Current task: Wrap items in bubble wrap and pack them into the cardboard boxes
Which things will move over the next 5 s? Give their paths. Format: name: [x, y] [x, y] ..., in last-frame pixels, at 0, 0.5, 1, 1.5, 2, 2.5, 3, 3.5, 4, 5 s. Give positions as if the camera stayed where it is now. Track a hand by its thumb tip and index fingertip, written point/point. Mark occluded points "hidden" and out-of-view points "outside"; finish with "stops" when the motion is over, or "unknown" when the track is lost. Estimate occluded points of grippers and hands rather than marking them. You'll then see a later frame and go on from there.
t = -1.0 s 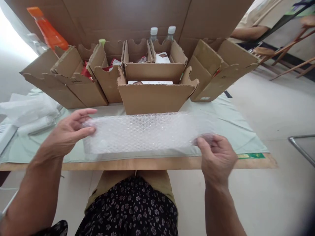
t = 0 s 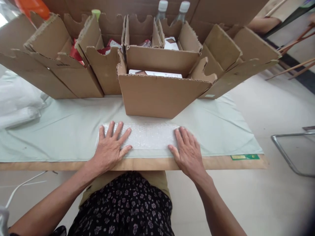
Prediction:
bubble wrap strip: [149, 137] [144, 137] [145, 136] [147, 136] [112, 142] [100, 128] [102, 125] [104, 123] [101, 129] [103, 138]
left hand: [131, 145]/[130, 130] [142, 148]/[141, 125] [124, 141]/[122, 127] [108, 132]/[111, 121] [89, 159]/[89, 146] [82, 185]/[96, 153] [88, 151]/[91, 152] [92, 146]/[92, 136] [96, 152]/[100, 146] [97, 156]/[99, 149]
right hand: [170, 144]/[175, 128] [145, 140]/[148, 120] [164, 140]/[167, 126] [182, 135]/[184, 130] [157, 135]/[148, 136] [122, 138]/[104, 126] [115, 147]/[113, 138] [114, 155]/[107, 152] [115, 151]/[112, 147] [115, 152]/[110, 147]

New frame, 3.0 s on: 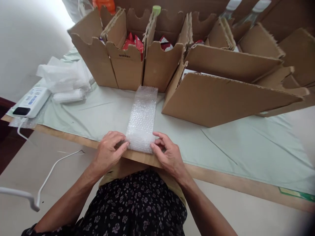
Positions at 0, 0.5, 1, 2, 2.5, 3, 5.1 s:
bubble wrap strip: [143, 119] [143, 118] [141, 123] [141, 132] [141, 139] [146, 132] [259, 87]
left hand: [127, 141]/[127, 142] [129, 137]/[129, 127] [133, 143]/[136, 139] [134, 147]/[137, 141] [136, 146]/[137, 138] [130, 133]/[127, 123] [194, 94]/[206, 89]
right hand: [152, 144]/[151, 135] [148, 151]/[142, 146] [153, 148]/[150, 143] [151, 149]/[147, 142] [149, 148]/[145, 140] [152, 140]/[151, 134] [261, 87]/[252, 90]

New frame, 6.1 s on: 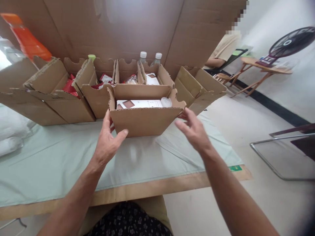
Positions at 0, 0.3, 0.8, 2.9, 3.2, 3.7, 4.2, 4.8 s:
bubble wrap strip: [166, 102] [182, 121] [210, 114] [231, 136] [218, 134] [221, 131] hidden hidden
open cardboard box with white carton: [144, 115] [157, 131] [169, 116] [204, 129] [198, 121] [200, 120] [190, 102] [185, 94]
left hand: [126, 128]/[115, 107] [135, 155]/[128, 131] [124, 156]/[107, 124] unknown
right hand: [175, 118]/[175, 107] [175, 146]/[178, 134] [186, 151]/[203, 125] [195, 153]/[233, 141] [185, 149]/[228, 138] [187, 145]/[226, 134] [176, 126]/[208, 113] [172, 121]/[177, 109]

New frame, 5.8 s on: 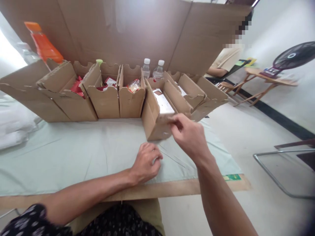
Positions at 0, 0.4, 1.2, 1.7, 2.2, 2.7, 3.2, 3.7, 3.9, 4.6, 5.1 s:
open cardboard box with white carton: [164, 110] [199, 171] [124, 114] [131, 112] [127, 113] stops
bubble wrap strip: [12, 139] [12, 139] [12, 139] [12, 139] [5, 137] [93, 144] [121, 157] [130, 157] [145, 153] [132, 157] [133, 157]
left hand: [155, 158]/[161, 160] [149, 174]/[148, 143] [107, 132]/[103, 118] [92, 133]/[91, 119] [8, 141]/[15, 139] [69, 146]/[76, 144] [109, 149]/[112, 149] [117, 164]/[117, 163] [100, 167]/[99, 168] [102, 159]/[105, 145] [114, 176]/[116, 157]
right hand: [173, 123]/[170, 121] [238, 219]/[247, 191] [141, 133]/[143, 129] [143, 134]/[147, 132] [144, 135]/[146, 132] [142, 149]/[145, 140] [124, 157]/[126, 146] [134, 149]/[130, 148] [172, 138]/[173, 139] [152, 154]/[156, 141] [163, 162]/[167, 151]

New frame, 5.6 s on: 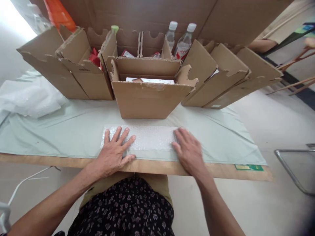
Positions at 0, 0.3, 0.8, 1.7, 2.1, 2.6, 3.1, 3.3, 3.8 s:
bubble wrap strip: [147, 138] [150, 138] [140, 154] [102, 132] [103, 133] [103, 134] [104, 135] [104, 135] [104, 140]
left hand: [133, 154]/[135, 138] [117, 141]/[116, 127] [99, 132]/[94, 125] [101, 159]/[99, 139] [97, 151]/[98, 135] [99, 156]/[104, 153] [102, 157]/[103, 150] [101, 149]/[103, 142] [100, 150]/[103, 143]
right hand: [172, 141]/[172, 131] [192, 139]/[194, 133] [178, 162]/[180, 152] [128, 139]/[120, 137] [128, 158]/[117, 151] [118, 150]/[114, 148] [116, 150]/[112, 150] [116, 150]/[114, 143] [117, 149]/[115, 141]

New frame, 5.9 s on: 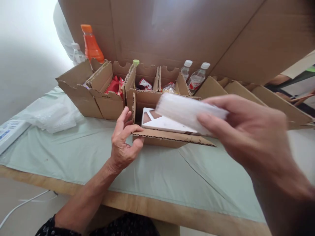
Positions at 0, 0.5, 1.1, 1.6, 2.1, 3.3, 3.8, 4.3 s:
open cardboard box with white carton: [167, 131] [164, 131] [163, 135] [157, 125] [163, 127] [204, 169] [188, 145] [198, 135]
bubble wrap strip: [190, 113] [138, 110] [139, 120] [138, 119] hidden [178, 179] hidden hidden
left hand: [138, 135]/[143, 132] [140, 135]/[144, 132] [141, 134]/[143, 130] [138, 136]/[134, 123] [145, 141]/[138, 127] [174, 221]/[168, 188] [180, 213]/[189, 185] [213, 208]/[209, 168]
right hand: [198, 112]/[194, 111] [136, 107]/[140, 108] [138, 111]/[142, 112] [157, 112]/[154, 114] [187, 145]/[191, 131] [247, 190]/[249, 172] [220, 147]/[217, 128] [240, 154]/[217, 137]

